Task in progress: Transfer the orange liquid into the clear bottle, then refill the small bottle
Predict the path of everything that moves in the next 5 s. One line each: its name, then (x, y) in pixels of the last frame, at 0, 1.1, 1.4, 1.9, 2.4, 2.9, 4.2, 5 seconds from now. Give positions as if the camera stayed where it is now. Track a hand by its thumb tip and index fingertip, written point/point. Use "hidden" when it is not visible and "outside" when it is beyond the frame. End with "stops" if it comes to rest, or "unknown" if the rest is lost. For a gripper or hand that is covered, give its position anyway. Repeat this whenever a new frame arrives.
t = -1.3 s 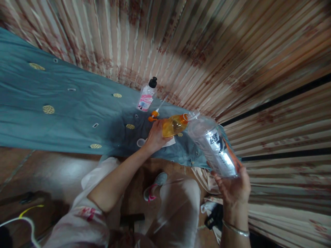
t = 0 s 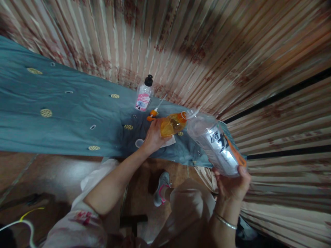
right hand: (239, 166)/(231, 152) (241, 167)/(232, 153) (242, 167)/(233, 153) (243, 167)/(232, 153) stops

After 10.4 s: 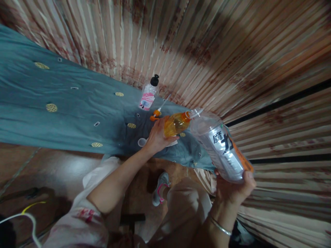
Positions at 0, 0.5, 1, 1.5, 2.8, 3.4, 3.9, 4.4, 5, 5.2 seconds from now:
large clear plastic bottle with silver label: (220, 145) (218, 144) (217, 143) (216, 143) (215, 144) (212, 144) (210, 142) (214, 143) stops
left hand: (177, 138)/(170, 117) (184, 130)/(181, 107) (187, 126)/(191, 111) (185, 126)/(191, 109) (196, 140)/(188, 104) (175, 135)/(165, 108) (173, 136)/(171, 120) stops
right hand: (247, 171)/(236, 156) (244, 169)/(233, 154) (244, 169)/(233, 154) (243, 169)/(233, 154) (233, 165)/(218, 153) (231, 164)/(219, 153) (232, 160)/(221, 151) (238, 158)/(226, 149) stops

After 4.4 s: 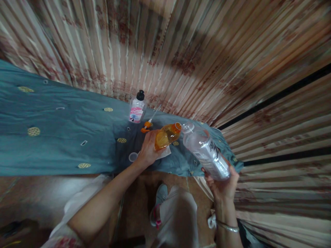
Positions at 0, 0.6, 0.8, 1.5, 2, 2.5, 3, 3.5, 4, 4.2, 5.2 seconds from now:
large clear plastic bottle with silver label: (206, 151) (206, 150) (206, 150) (210, 152) (212, 153) (214, 154) (215, 154) (217, 154) (218, 154) (218, 154) (215, 155)
right hand: (229, 166)/(218, 156) (228, 164)/(216, 156) (228, 164)/(217, 158) (236, 167)/(223, 158) (242, 170)/(226, 159) (243, 170)/(226, 160) (245, 170)/(228, 160) (247, 170)/(230, 160) (248, 170)/(232, 161) (248, 170)/(232, 160) (240, 171)/(227, 163)

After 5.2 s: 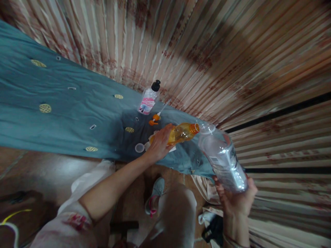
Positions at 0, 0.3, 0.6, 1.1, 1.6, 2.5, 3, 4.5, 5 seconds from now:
large clear plastic bottle with silver label: (222, 157) (222, 157) (223, 159) (226, 161) (227, 162) stops
right hand: (248, 176)/(233, 167) (250, 177)/(236, 168) (253, 180)/(237, 169) (258, 183)/(240, 171) (258, 183)/(241, 171) (258, 184)/(240, 172) (257, 185)/(240, 173) (258, 186)/(239, 174) (260, 187)/(242, 174)

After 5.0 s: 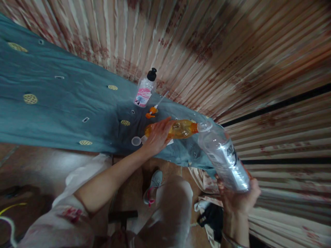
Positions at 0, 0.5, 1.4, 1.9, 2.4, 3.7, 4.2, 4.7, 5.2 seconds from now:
right hand: (253, 177)/(236, 165) (243, 173)/(228, 163) (244, 175)/(230, 164) (249, 176)/(234, 164) (250, 176)/(234, 164) (256, 179)/(239, 166) (246, 177)/(231, 166) (244, 174)/(230, 164) (249, 175)/(232, 164)

